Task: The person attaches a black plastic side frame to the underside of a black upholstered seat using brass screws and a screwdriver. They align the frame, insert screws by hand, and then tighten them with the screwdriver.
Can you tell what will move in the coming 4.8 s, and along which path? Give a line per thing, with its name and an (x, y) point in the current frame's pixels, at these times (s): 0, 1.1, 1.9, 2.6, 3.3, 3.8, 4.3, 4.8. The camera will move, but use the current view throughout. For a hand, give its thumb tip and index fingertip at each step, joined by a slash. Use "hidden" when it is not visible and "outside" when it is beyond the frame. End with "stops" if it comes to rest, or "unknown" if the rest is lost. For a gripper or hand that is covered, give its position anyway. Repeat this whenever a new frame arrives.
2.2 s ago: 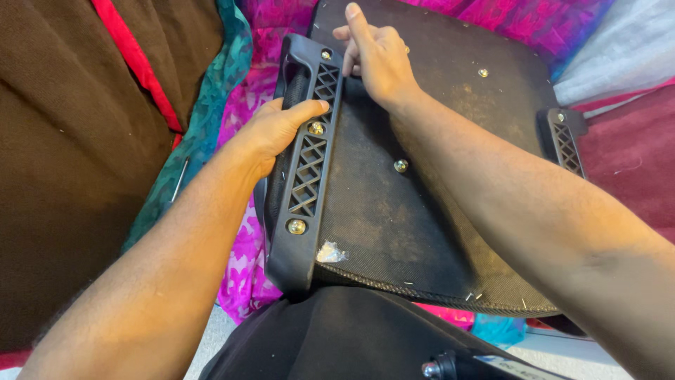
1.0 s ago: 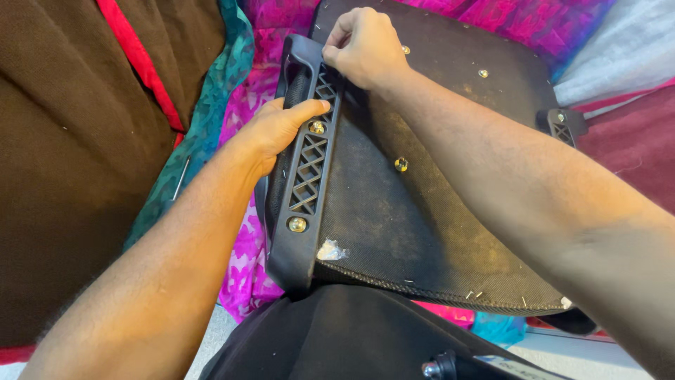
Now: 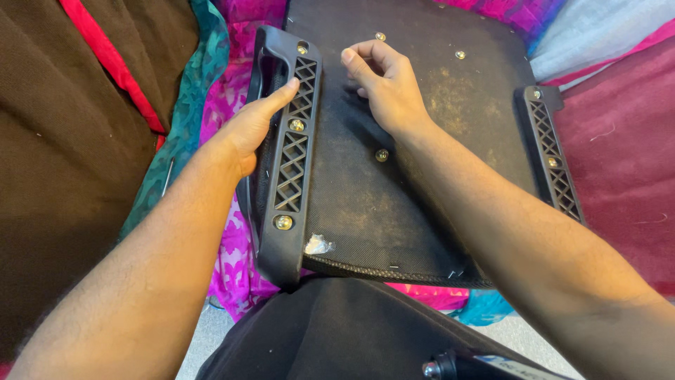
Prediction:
teal-handled screwdriver: (168, 178) (163, 187) (198, 103) (352, 18) outside outside outside outside
left hand: (294, 83)/(310, 108) (175, 208)/(163, 198) (194, 89)/(190, 87) (301, 66)/(306, 91) (308, 71)/(299, 88) stops
right hand: (347, 54)/(345, 60) (370, 65)/(367, 61) (312, 125)/(310, 93) outside outside outside outside outside

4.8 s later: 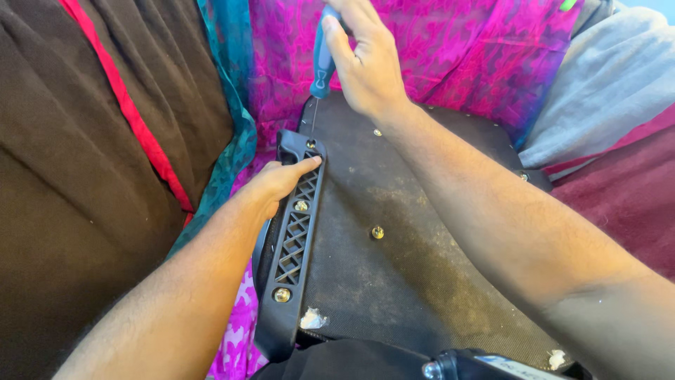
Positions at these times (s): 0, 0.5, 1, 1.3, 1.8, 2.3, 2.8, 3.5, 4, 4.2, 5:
right hand: (322, 25)/(325, 4) (313, 29)/outside (305, 28)/outside (309, 28)/outside (324, 25)/outside (316, 34)/(311, 4) (322, 34)/(330, 10) (313, 32)/(325, 11) (330, 26)/(339, 7) (327, 25)/outside (328, 25)/outside

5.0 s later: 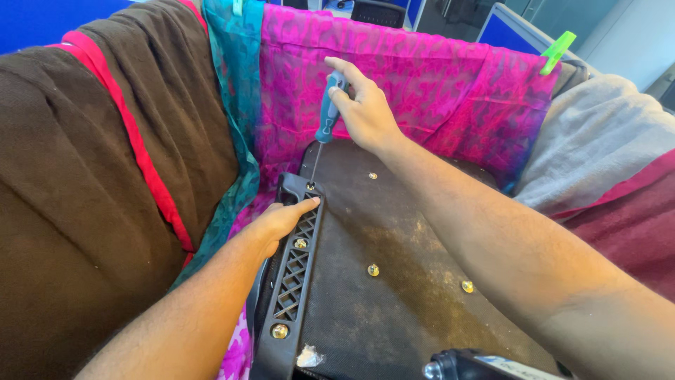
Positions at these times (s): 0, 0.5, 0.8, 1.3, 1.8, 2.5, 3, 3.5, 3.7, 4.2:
teal-handled screwdriver: (327, 122) (327, 124) (330, 127) (318, 127) (317, 126) (317, 128) (315, 130) (329, 132) (332, 131) (345, 150)
left hand: (316, 201)/(309, 216) (316, 202)/(314, 218) (316, 202)/(314, 218) (315, 202)/(314, 218) (312, 190)/(317, 213) (304, 183)/(310, 210) (304, 182)/(308, 211) (304, 182)/(307, 212) (301, 181)/(305, 210) (299, 232)/(304, 236)
right hand: (325, 89)/(322, 60) (323, 90)/(323, 63) (323, 90)/(326, 65) (309, 90)/(310, 63) (315, 86)/(313, 58) (308, 100)/(315, 72) (304, 103)/(315, 70) (322, 97)/(338, 79) (336, 107)/(346, 75) (343, 127)/(366, 92)

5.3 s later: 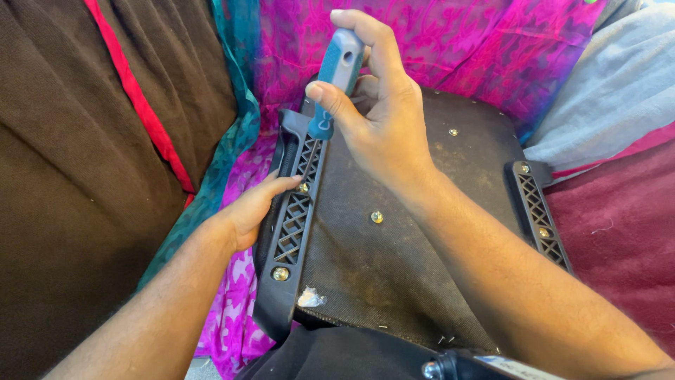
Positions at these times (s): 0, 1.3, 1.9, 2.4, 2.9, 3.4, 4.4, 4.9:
teal-handled screwdriver: (328, 106) (315, 102) (316, 106) (309, 108) (322, 108) (317, 111) (327, 106) (349, 135)
left hand: (298, 178)/(307, 173) (323, 157)/(306, 144) (316, 149)/(313, 142) (315, 150)/(323, 142) (326, 150)/(324, 146) (324, 154)/(328, 154) (322, 149)/(321, 174) (321, 161)/(314, 166)
right hand: (313, 94)/(346, 26) (318, 49)/outside (311, 65)/(311, 13) (309, 84)/(308, 26) (307, 73)/(323, 20) (307, 74)/(318, 22) (328, 75)/(333, 41) (357, 116)/(369, 84)

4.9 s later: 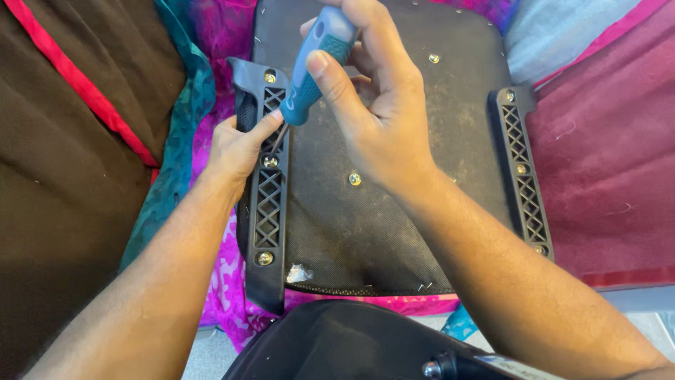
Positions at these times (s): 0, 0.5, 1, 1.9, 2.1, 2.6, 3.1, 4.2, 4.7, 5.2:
teal-handled screwdriver: (304, 91) (312, 154) (330, 196) (330, 242) (324, 236) (325, 242) (324, 244) (321, 238) (313, 234) (322, 230)
black upholstered seat: (380, 174) (391, 124) (385, 137) (386, 151) (388, 150) (376, 146) (374, 144) (374, 150) (371, 149) (368, 150)
black plastic lattice side frame: (269, 186) (269, 194) (279, 205) (287, 205) stops
brass screw: (270, 161) (271, 162) (282, 174) (290, 187) (288, 184) (281, 183) stops
left hand: (280, 116)/(273, 120) (283, 140)/(268, 118) (287, 153)/(264, 117) (295, 145)/(277, 107) (294, 144)/(276, 106) (292, 144)/(272, 109) (295, 142)/(273, 107) (289, 134)/(273, 104) (288, 137)/(264, 100) (288, 139)/(267, 103)
right hand: (312, 63)/(324, 11) (323, 165)/(345, 123) (341, 228)/(361, 196) (336, 246)/(327, 226) (316, 255)/(322, 224) (337, 239)/(322, 246) (337, 237)/(327, 242) (324, 251)/(321, 232) (315, 255)/(320, 223) (337, 231)/(339, 231)

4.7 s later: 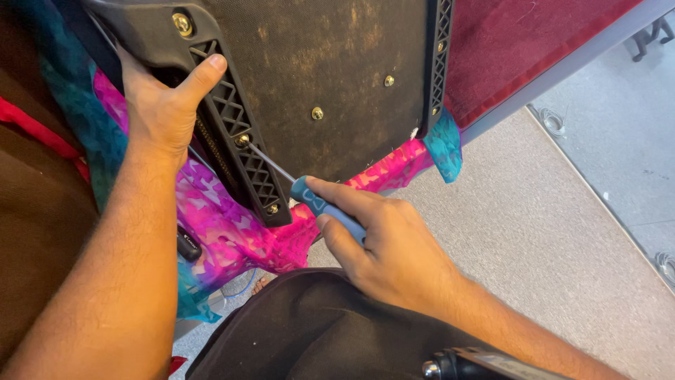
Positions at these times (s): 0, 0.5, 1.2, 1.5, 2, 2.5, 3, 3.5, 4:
teal-handled screwdriver: (312, 198) (316, 186) (317, 193) (313, 201) (319, 203) (318, 204) (313, 195) (320, 192) (326, 194)
left hand: (218, 64)/(153, 5) (219, 68)/(159, 10) (217, 68)/(156, 12) (217, 69)/(160, 15) (220, 70)/(161, 18) (220, 70)/(163, 17) (221, 72)/(160, 19) (219, 71)/(158, 19) (219, 70)/(164, 25)
right hand: (325, 224)/(313, 181) (340, 186)/(333, 178) (334, 224)/(338, 184) (330, 198)/(320, 193) (334, 192)/(316, 198) (334, 204)/(322, 198) (336, 219)/(315, 187) (332, 218)/(330, 182) (337, 227)/(341, 188)

